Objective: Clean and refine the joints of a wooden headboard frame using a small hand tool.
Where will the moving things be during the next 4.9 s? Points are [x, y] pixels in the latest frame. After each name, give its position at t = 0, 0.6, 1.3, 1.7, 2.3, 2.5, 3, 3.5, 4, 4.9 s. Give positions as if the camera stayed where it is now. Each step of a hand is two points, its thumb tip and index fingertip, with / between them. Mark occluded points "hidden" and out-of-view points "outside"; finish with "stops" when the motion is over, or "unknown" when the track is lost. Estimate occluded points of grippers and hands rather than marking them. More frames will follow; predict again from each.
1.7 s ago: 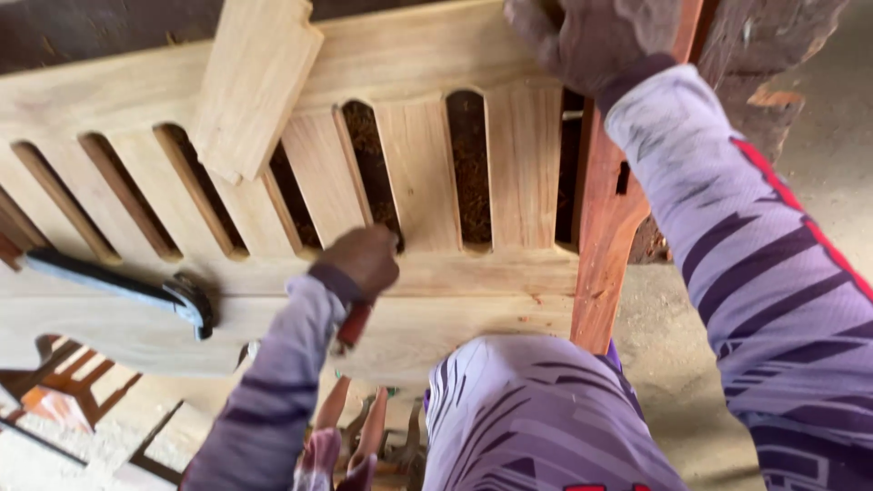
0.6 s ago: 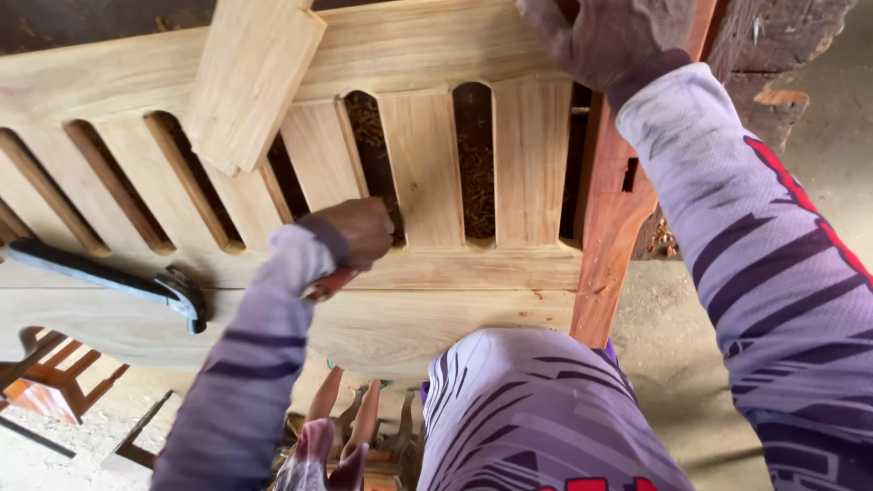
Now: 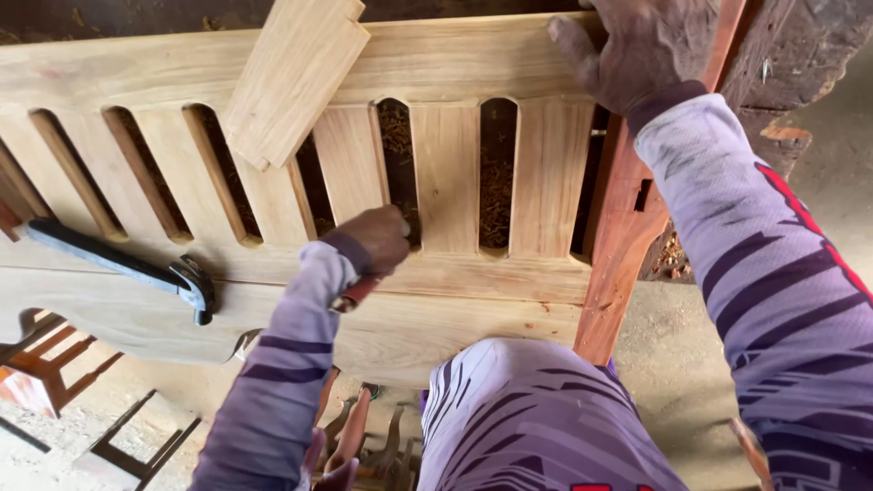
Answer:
red sandpaper-wrapped sanding stick: [367, 284] [361, 278] [374, 286] [345, 287] [359, 306] [347, 324] [336, 341] [353, 337] [363, 314] [378, 298]
left hand: [400, 257]/[390, 271] [387, 267]/[384, 261] [398, 254]/[385, 263] [387, 265]/[385, 270] [391, 267]/[392, 264] [386, 280]/[385, 274] [388, 277]/[390, 276] [378, 276]/[385, 260] [392, 270]/[391, 262] [394, 262]/[391, 256]
right hand: [566, 45]/[583, 24] [569, 41]/[591, 26] [565, 44]/[588, 26] [572, 41]/[588, 23] [564, 33]/[578, 6] [557, 35]/[577, 10] [551, 35]/[573, 9] [561, 34]/[578, 11] [557, 38]/[569, 11] [564, 40]/[584, 24]

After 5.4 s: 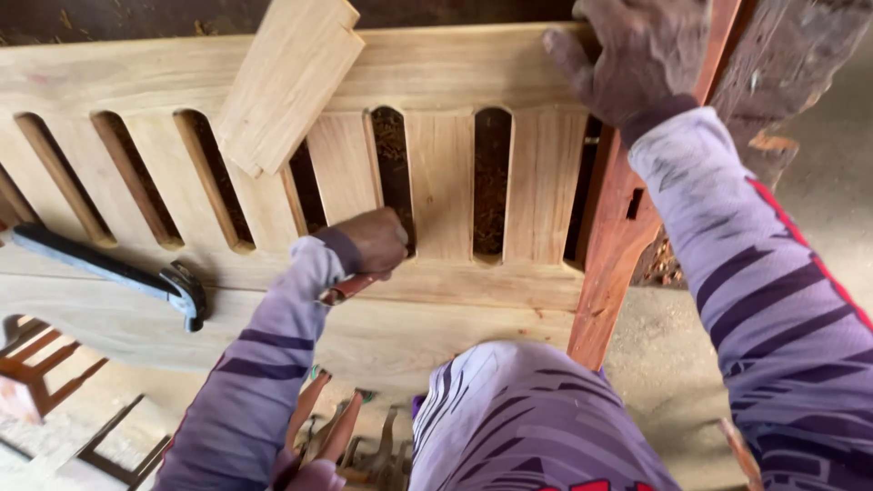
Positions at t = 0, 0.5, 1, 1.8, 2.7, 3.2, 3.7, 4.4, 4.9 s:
red sandpaper-wrapped sanding stick: [360, 282] [351, 289] [362, 330] [386, 346] [396, 341] [397, 344] [373, 342] [366, 294] [369, 288]
left hand: [395, 261]/[384, 272] [396, 264]/[384, 269] [400, 268]/[402, 273] [404, 273]/[405, 273] [406, 277]/[407, 270] [403, 274]/[406, 271] [399, 280]/[398, 273] [392, 260]/[391, 261] [394, 267]/[388, 270]

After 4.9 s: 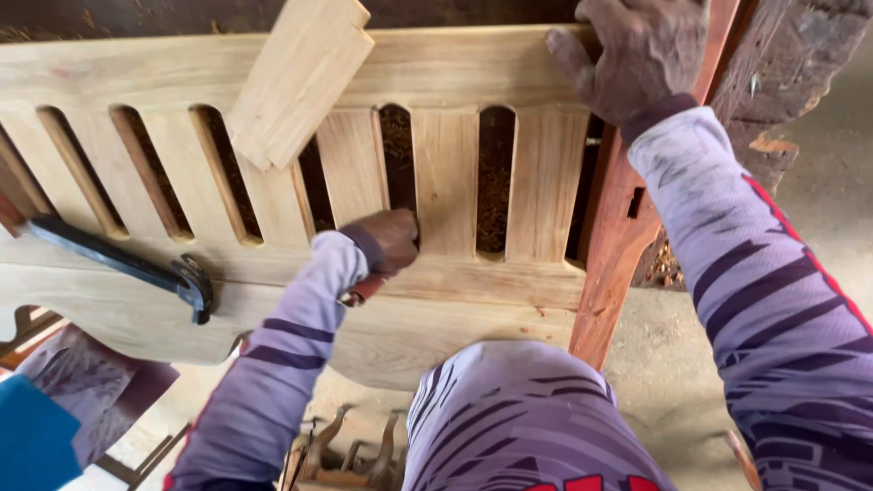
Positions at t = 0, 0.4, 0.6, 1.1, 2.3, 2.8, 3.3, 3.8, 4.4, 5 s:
red sandpaper-wrapped sanding stick: [371, 282] [368, 302] [377, 283] [381, 278] [381, 294] [354, 352] [380, 355] [378, 352] [368, 348] [388, 322]
left hand: [396, 263]/[390, 266] [398, 252]/[394, 255] [404, 246]/[392, 256] [403, 246]/[391, 259] [401, 255]/[396, 269] [353, 334]/[337, 290] [381, 330]/[390, 336] [383, 332]/[391, 339] [360, 327]/[376, 314] [398, 290]/[405, 250]
right hand: [566, 52]/[589, 38] [568, 46]/[591, 33] [567, 44]/[587, 33] [564, 47]/[586, 33] [566, 51]/[587, 38] [536, 86]/[549, 69] [400, 281]/[408, 258] [410, 296]/[408, 262] [416, 275]/[414, 263] [450, 267]/[448, 257]

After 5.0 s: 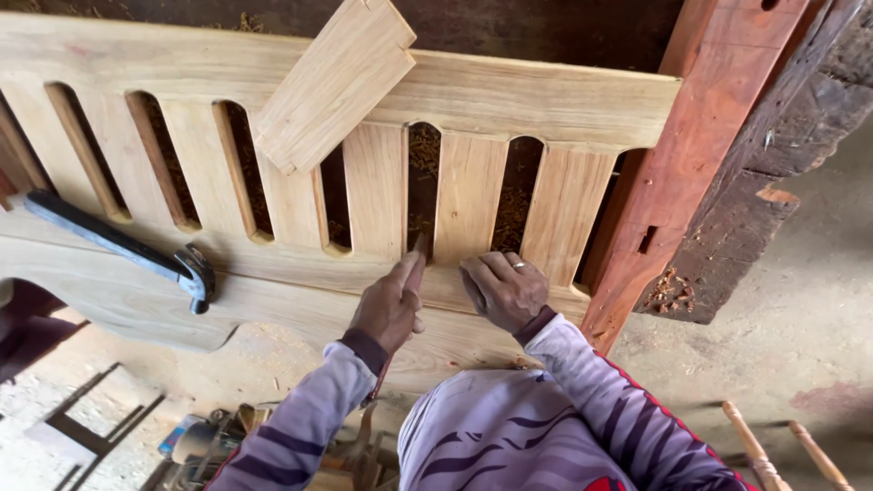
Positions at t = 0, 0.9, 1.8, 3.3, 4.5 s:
red sandpaper-wrapped sanding stick: [397, 327] [396, 335] [405, 326] [405, 304] [406, 289]
left hand: [409, 296]/[416, 254] [422, 288]/[428, 266] [425, 273]/[423, 283] [422, 270]/[421, 285] [420, 265]/[419, 283]

